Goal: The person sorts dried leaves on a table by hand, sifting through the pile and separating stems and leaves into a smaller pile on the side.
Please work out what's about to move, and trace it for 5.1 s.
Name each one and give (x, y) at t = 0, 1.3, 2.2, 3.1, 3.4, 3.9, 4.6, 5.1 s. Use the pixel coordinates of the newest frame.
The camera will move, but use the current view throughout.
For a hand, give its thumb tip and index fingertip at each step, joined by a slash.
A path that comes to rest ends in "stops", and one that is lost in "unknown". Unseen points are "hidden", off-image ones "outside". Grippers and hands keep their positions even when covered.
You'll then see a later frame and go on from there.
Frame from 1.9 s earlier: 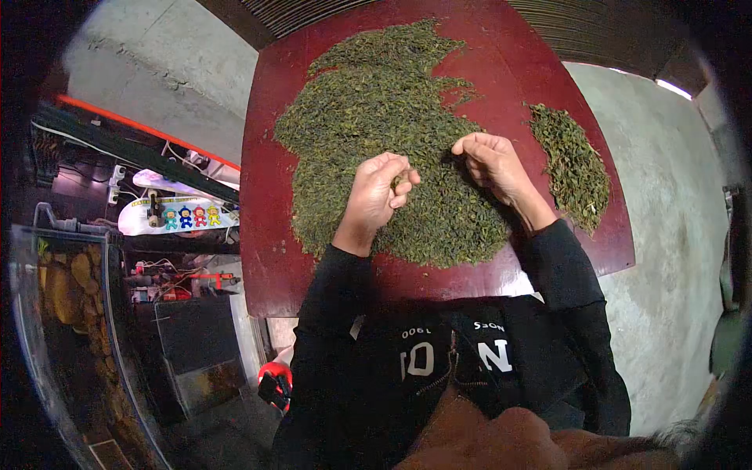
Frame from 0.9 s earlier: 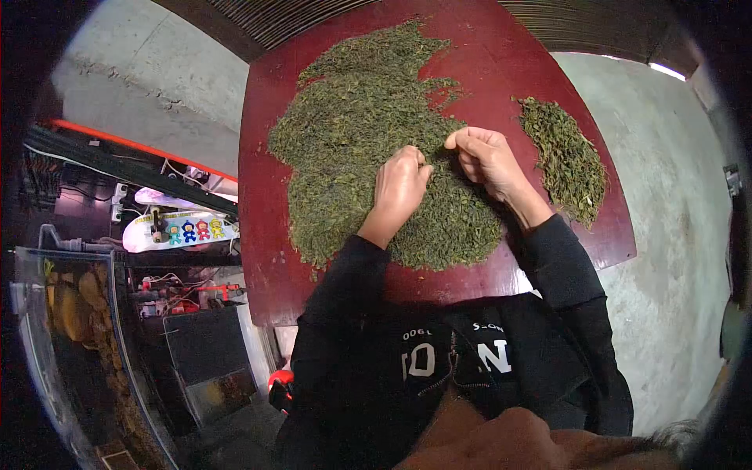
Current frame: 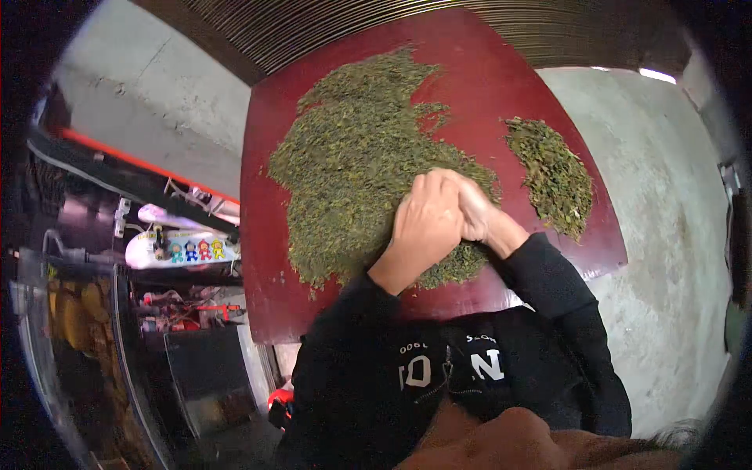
large pile of dried green leaves: (362, 168) (362, 168) (342, 189) (338, 182) (335, 186) (345, 178) (331, 173) (340, 178)
left hand: (452, 206)/(446, 196) (397, 242)/(394, 218) (393, 241)/(385, 218) (424, 273)/(401, 226) (437, 298)/(447, 269) (439, 278)/(451, 254) (433, 264)/(443, 243) (433, 266)/(442, 246)
right hand: (438, 173)/(429, 187) (547, 109)/(539, 114) (473, 281)/(485, 211) (405, 226)/(380, 196) (465, 212)/(457, 171) (442, 172)/(453, 145) (374, 175)/(367, 144) (469, 175)/(475, 139)

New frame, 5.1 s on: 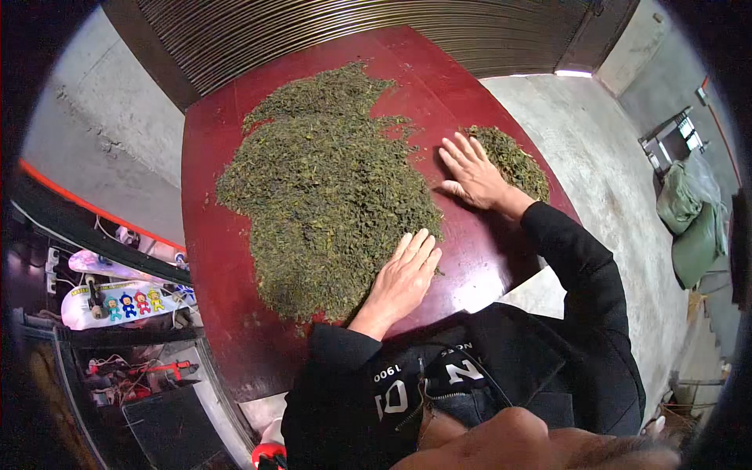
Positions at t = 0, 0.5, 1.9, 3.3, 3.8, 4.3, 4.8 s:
large pile of dried green leaves: (327, 192) hidden (325, 201) (354, 181) (343, 180) (340, 183) (335, 183)
right hand: (444, 181)/(445, 147) (441, 157)/(452, 123) (399, 192)/(371, 177) (437, 182)/(432, 177) (435, 199)/(432, 194) (422, 210)/(423, 204) (414, 189)/(414, 183)

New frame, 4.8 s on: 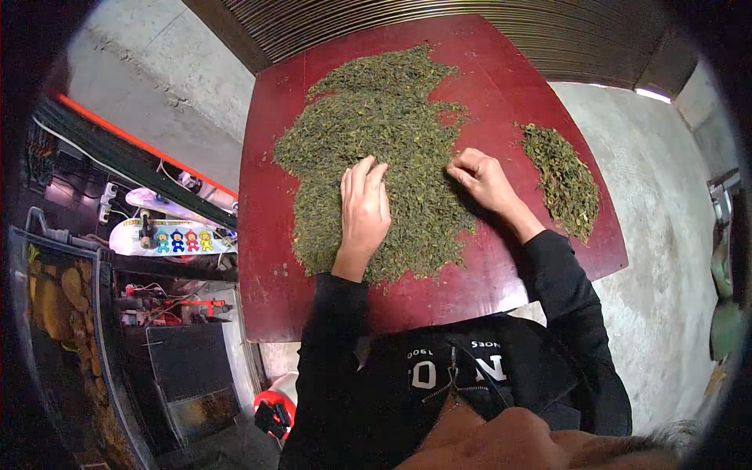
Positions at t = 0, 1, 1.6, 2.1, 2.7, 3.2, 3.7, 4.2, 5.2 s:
left hand: (383, 187)/(385, 167) (388, 194)/(385, 183) (402, 199)/(404, 190) (405, 199)/(404, 192) (418, 208)/(419, 198) (417, 209)/(414, 205) (438, 226)/(437, 213) unknown
right hand: (452, 176)/(454, 170) (451, 174)/(452, 173) (465, 160)/(463, 165) (456, 196)/(457, 192) (450, 206)/(455, 204) (452, 203)/(456, 207) (494, 176)/(496, 177) (490, 205)/(490, 198) (457, 188)/(457, 196)

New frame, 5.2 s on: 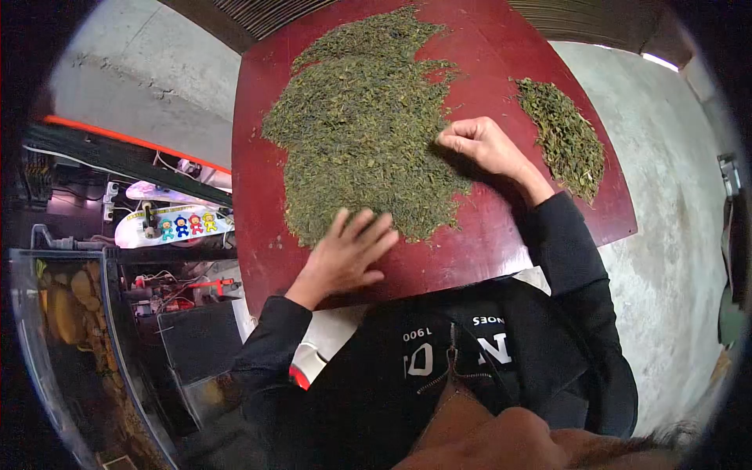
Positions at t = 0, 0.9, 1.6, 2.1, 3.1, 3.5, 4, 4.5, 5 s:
large pile of dried green leaves: (364, 129) (372, 124) (370, 129) (363, 123) (354, 125) stops
left hand: (379, 266)/(386, 227) (395, 159)/(414, 128) (490, 281)/(517, 241) (452, 215)/(464, 174) (390, 140)/(386, 120) (414, 165)/(414, 155) (410, 179)/(407, 180) (426, 191)/(422, 186) (427, 191)/(422, 189)
right hand: (445, 146)/(445, 155) (459, 122)/(453, 129) (478, 102)/(468, 105) (475, 105)/(466, 109) (453, 142)/(451, 145) (453, 151)/(453, 147) (448, 158)/(448, 152) (452, 140)/(450, 137) (431, 135)/(426, 125)

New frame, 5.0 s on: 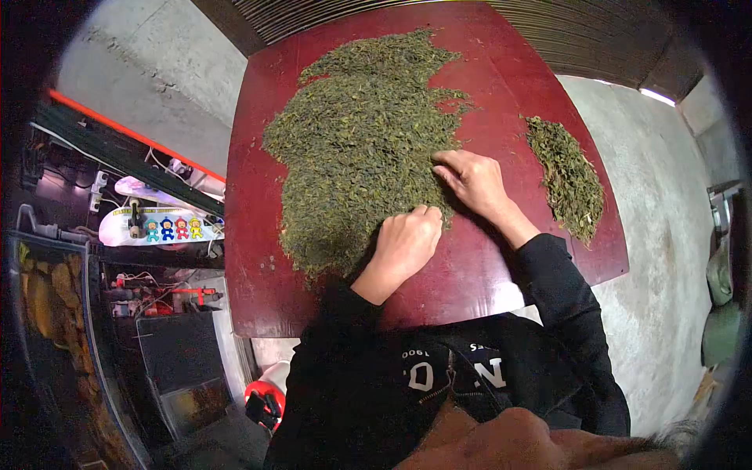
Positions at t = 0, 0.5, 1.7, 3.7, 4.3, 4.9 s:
left hand: (433, 225)/(427, 222) (417, 201)/(415, 197) (344, 181)/(345, 175) (387, 191)/(388, 184) stops
right hand: (443, 168)/(439, 157) (445, 171)/(451, 174) (439, 191)/(433, 184) (436, 196)/(438, 196) (438, 195)/(440, 196) (452, 180)/(452, 182)

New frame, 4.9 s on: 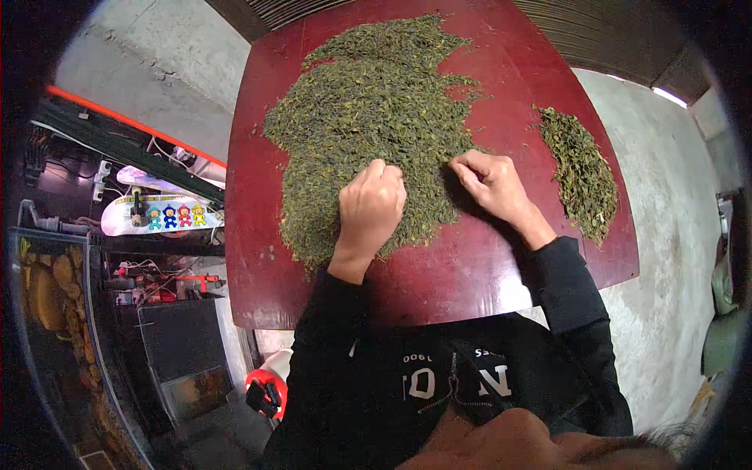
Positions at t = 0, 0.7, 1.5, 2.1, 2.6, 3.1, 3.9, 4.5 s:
left hand: (394, 180)/(394, 176) (429, 207)/(433, 199) (413, 188)/(415, 178) (421, 198)/(422, 178) (402, 181)/(407, 166) (407, 214)/(400, 213) (405, 204)/(402, 199) (414, 203)/(408, 199)
right hand: (460, 171)/(460, 173) (470, 165)/(467, 165) (452, 190)/(455, 185) (449, 192)/(460, 188) (455, 186)/(466, 184) (462, 180)/(464, 178) (456, 191)/(462, 187) (456, 185)/(464, 185)

